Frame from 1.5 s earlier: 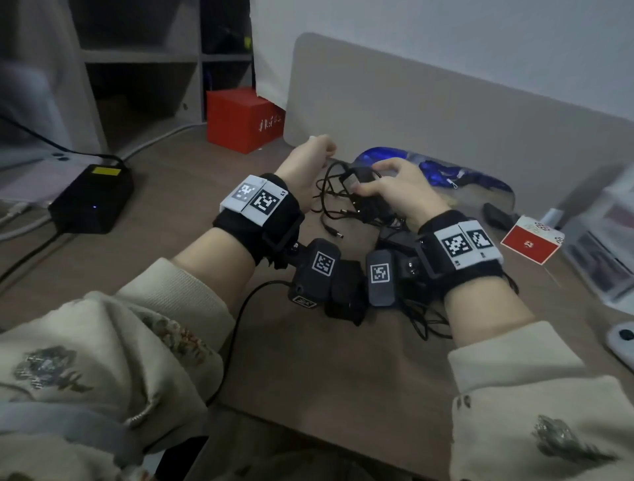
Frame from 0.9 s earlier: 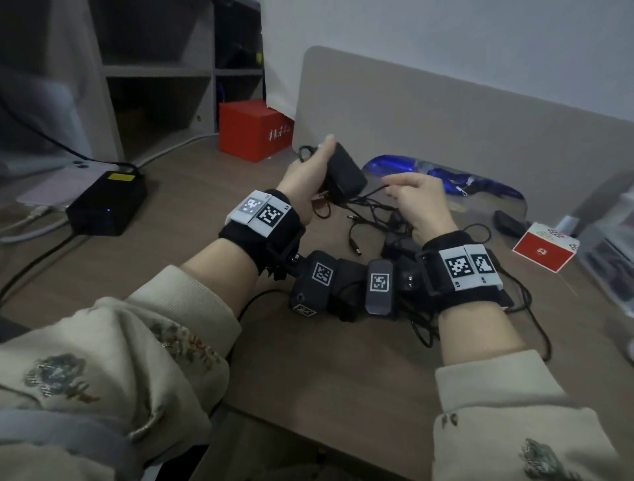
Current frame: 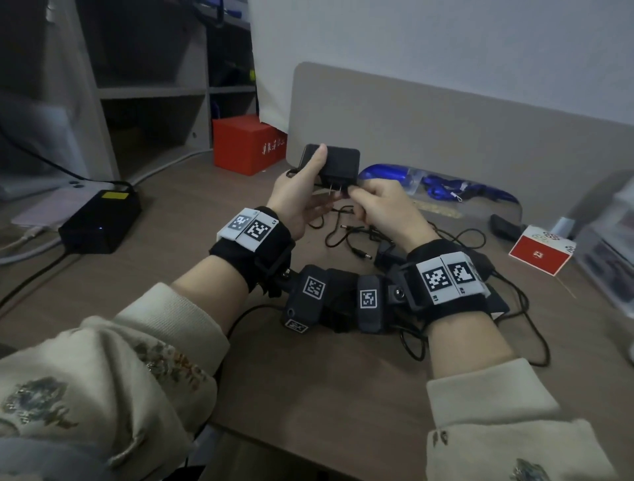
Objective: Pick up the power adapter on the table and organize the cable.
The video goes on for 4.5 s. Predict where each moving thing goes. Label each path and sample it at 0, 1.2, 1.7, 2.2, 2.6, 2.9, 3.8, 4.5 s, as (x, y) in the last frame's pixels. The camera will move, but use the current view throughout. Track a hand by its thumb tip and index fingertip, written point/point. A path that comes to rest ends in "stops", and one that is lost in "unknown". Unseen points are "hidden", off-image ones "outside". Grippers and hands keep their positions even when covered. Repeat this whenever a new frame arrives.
black power adapter with cable: (333, 167) (340, 173) (337, 184) (339, 196) (338, 217) (342, 227) (353, 164) (321, 172)
left hand: (325, 147)/(328, 166) (337, 162)/(334, 170) (339, 173)/(335, 186) (341, 181)/(333, 200) (342, 198)/(332, 214) (349, 206)/(337, 226) (343, 142)/(362, 160) (319, 156)/(306, 161)
right hand: (351, 187)/(348, 205) (365, 187)/(364, 192) (365, 193)/(365, 196) (358, 193)/(363, 196) (343, 202)/(359, 204) (335, 192)/(352, 204) (359, 180)/(362, 207) (352, 188)/(345, 199)

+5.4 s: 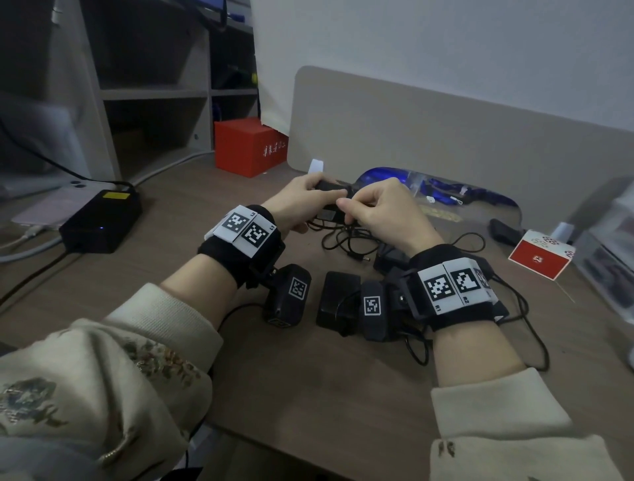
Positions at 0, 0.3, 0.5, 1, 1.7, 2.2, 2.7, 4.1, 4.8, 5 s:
black power adapter with cable: (333, 201) (340, 225) (340, 224) (348, 191) (332, 153) (322, 165) (329, 193) (311, 142) (344, 192) (351, 195)
left hand: (344, 189)/(342, 193) (338, 206)/(346, 209) (337, 206)/(347, 209) (343, 171)/(351, 183) (315, 138)/(307, 128) (307, 147)/(292, 140) (338, 185)/(332, 182) (301, 124)/(314, 138) (346, 171)/(348, 186) (357, 174)/(360, 188)
right hand: (337, 198)/(344, 221) (326, 207)/(344, 213) (332, 193)/(349, 197) (363, 166)/(351, 170) (337, 210)/(324, 204) (340, 194)/(336, 206) (332, 200)/(352, 212) (356, 187)/(358, 217) (362, 201)/(350, 167) (362, 202)/(355, 189)

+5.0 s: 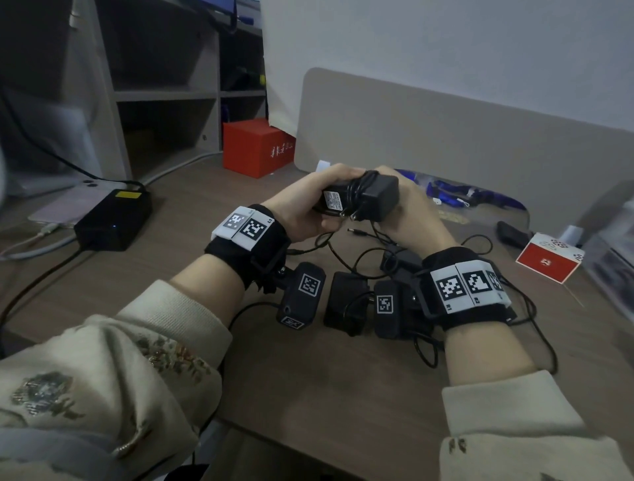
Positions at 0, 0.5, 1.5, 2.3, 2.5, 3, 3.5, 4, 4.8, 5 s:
black power adapter with cable: (360, 196) (334, 160) (330, 177) (348, 228) (347, 224) (351, 194) (346, 161) (331, 169) (353, 213) (355, 225)
left hand: (366, 175)/(369, 189) (326, 142)/(334, 150) (330, 157)/(311, 160) (352, 210)/(355, 215) (350, 203)/(345, 210) (349, 177)/(342, 184) (327, 141)/(323, 149) (313, 148)/(293, 147) (351, 183)/(347, 193) (353, 197)/(354, 204)
right hand: (370, 203)/(364, 190) (365, 226)/(351, 228) (352, 199)/(345, 208) (346, 209)/(366, 217) (346, 194)/(361, 208) (367, 191)/(358, 194) (353, 201)/(343, 191) (358, 192)/(351, 199) (347, 189)/(367, 200) (345, 191)/(369, 198)

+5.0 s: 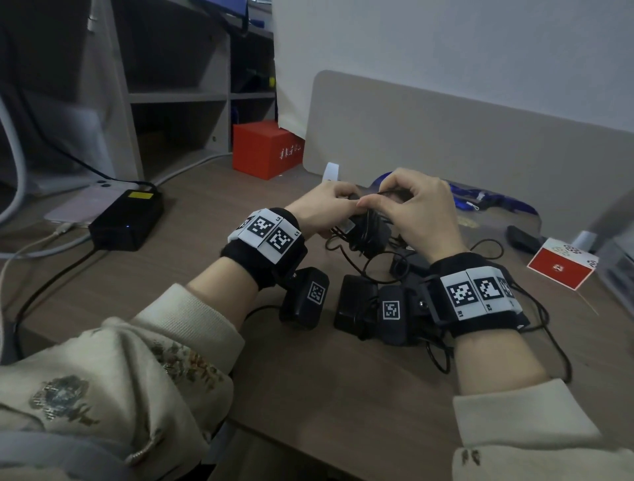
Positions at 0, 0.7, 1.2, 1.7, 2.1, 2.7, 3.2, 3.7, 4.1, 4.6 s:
black power adapter with cable: (366, 228) (372, 225) (377, 219) (372, 214) (372, 218) (357, 204) (334, 201) (342, 211) (344, 219) (344, 222)
left hand: (364, 200)/(364, 207) (373, 196)/(380, 201) (376, 200)/(375, 165) (372, 177)/(376, 179) (379, 191)/(380, 185) (359, 166)/(371, 176) (344, 169)/(357, 181) (355, 182)/(366, 195) (369, 192)/(371, 204) (357, 187)/(372, 200)
right hand: (357, 194)/(380, 201) (372, 182)/(378, 195) (401, 173)/(371, 199) (393, 167)/(376, 194) (389, 165)/(381, 185) (373, 167)/(371, 177) (364, 197)/(359, 186) (363, 207)/(362, 197) (371, 205)/(372, 196) (372, 199)/(370, 193)

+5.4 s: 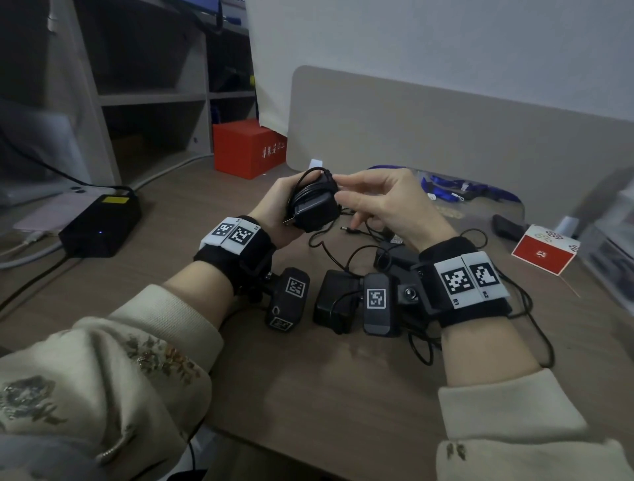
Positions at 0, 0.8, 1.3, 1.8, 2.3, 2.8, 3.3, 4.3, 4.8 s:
black power adapter with cable: (314, 202) (326, 205) (324, 214) (321, 214) (323, 220) (321, 221) (319, 223) (325, 224) (335, 232)
left hand: (323, 173)/(346, 182) (330, 177)/(339, 193) (341, 168)/(351, 197) (334, 170)/(342, 188) (340, 176)/(348, 196) (330, 188)/(338, 200) (332, 190)/(338, 201) (327, 179)/(346, 205) (333, 211)/(345, 216)
right hand: (340, 195)/(336, 179) (346, 199)/(340, 176) (344, 204)/(335, 181) (336, 202)/(339, 202) (338, 215)/(342, 220) (340, 219)/(338, 216) (339, 219)/(337, 216) (344, 187)/(345, 213) (378, 164)/(367, 186)

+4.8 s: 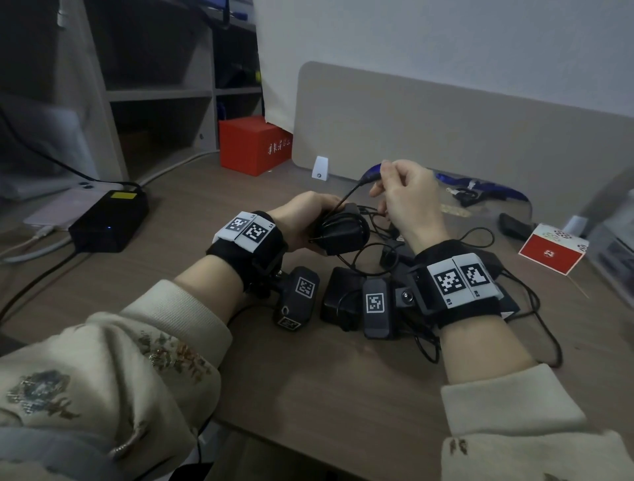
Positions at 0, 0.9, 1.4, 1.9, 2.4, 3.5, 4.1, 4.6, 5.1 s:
black power adapter with cable: (342, 229) (356, 204) (335, 187) (325, 193) (340, 208) (348, 210) (346, 218) stops
left hand: (340, 208)/(352, 213) (348, 174)/(364, 164) (329, 147)/(347, 159) (333, 161)/(337, 176) (339, 175)/(353, 177) (342, 179)/(351, 188) (342, 188)/(351, 182) (335, 195)/(353, 187) (330, 156)/(354, 200)
right hand: (386, 161)/(375, 183) (397, 163)/(379, 171) (367, 177)/(365, 176) (356, 181)/(342, 180) (360, 178)/(357, 191) (349, 194)/(349, 188) (353, 206)/(350, 204) (353, 212)/(351, 212) (351, 213)/(347, 211)

